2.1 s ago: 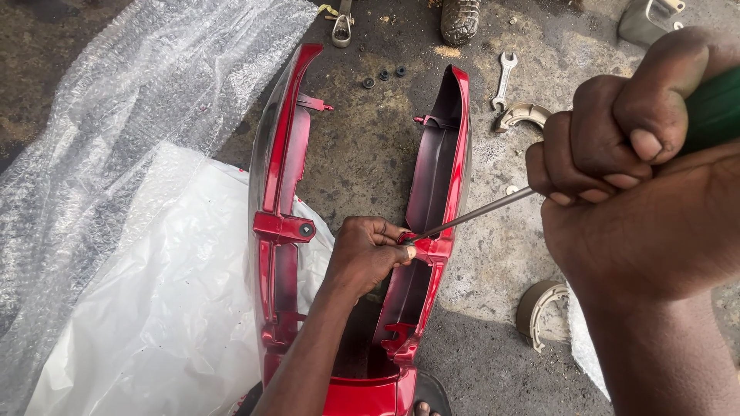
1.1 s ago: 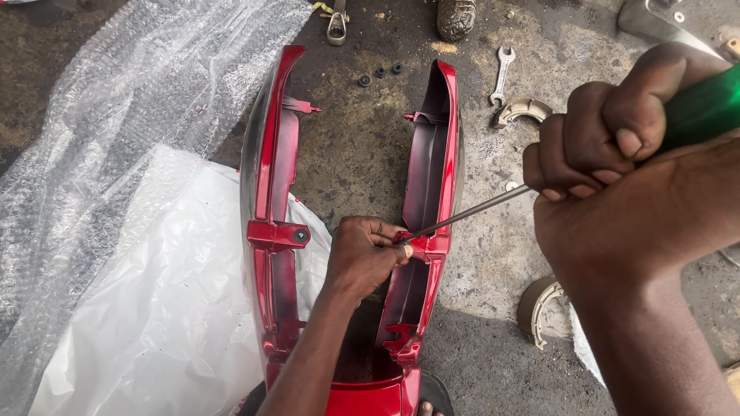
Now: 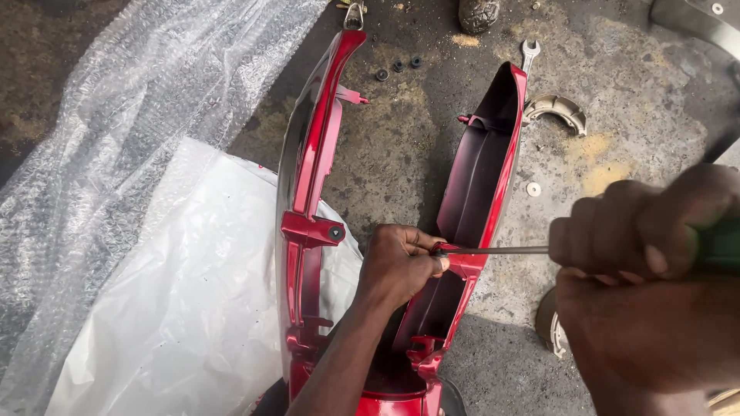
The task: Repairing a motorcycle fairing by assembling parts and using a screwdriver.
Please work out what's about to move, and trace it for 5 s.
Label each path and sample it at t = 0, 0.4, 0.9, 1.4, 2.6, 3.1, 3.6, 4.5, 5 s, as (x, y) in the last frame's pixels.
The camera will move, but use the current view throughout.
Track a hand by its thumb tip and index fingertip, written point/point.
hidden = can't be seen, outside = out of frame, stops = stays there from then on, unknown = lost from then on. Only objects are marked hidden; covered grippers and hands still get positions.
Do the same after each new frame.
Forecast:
green-handled screwdriver: (584, 248) (602, 255) (631, 265) (612, 267) hidden (614, 254) (624, 249) (591, 243) (601, 214)

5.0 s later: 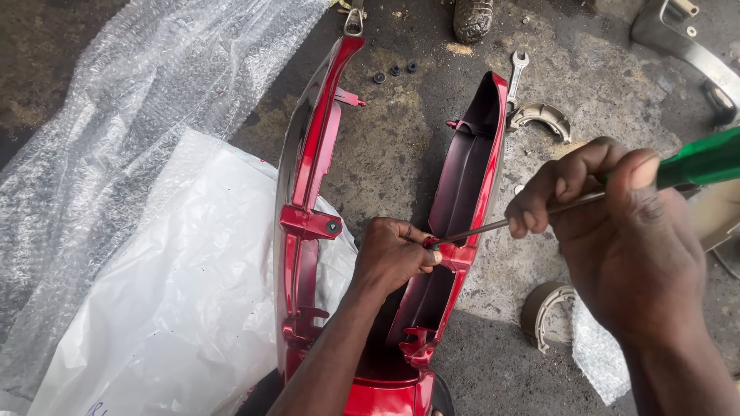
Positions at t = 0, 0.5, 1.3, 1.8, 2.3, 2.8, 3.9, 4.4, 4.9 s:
green-handled screwdriver: (584, 200) (592, 263) (570, 257) (562, 244) (581, 251) (572, 260) (579, 253) (559, 258) (560, 257)
right hand: (670, 145)/(589, 191) (726, 248)/(719, 298) (698, 242)/(663, 278) (673, 171)/(621, 260) (734, 207)/(676, 281) (691, 201)/(654, 276) (699, 211)/(692, 293) (669, 201)/(645, 291) (635, 197)/(630, 276)

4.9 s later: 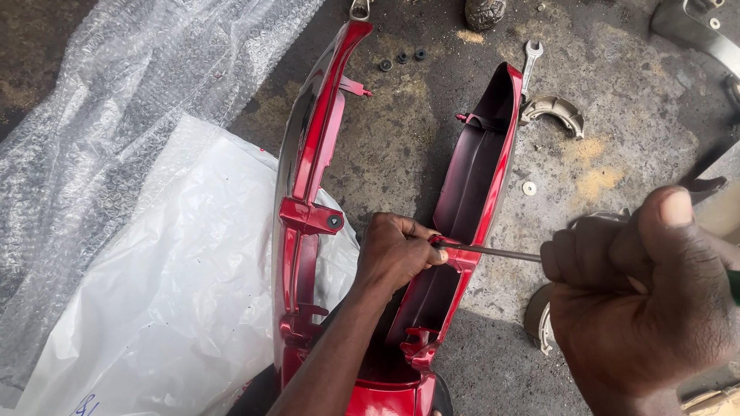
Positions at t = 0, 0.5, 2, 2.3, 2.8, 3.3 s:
green-handled screwdriver: (578, 263) (587, 275) (605, 287) (612, 295) (618, 303) (601, 305)
red motorcycle fairing: (464, 258) (462, 258) (469, 247) (468, 251) (471, 248) (471, 239)
left hand: (443, 257)/(435, 243) (440, 256)/(435, 240) (438, 240)/(435, 239) (436, 244)/(434, 232) (436, 241)/(433, 232) (439, 233)/(438, 227)
right hand: (666, 204)/(652, 286) (686, 227)/(667, 300) outside/(690, 331) outside/(700, 332) outside/(692, 335) (727, 314)/(660, 347)

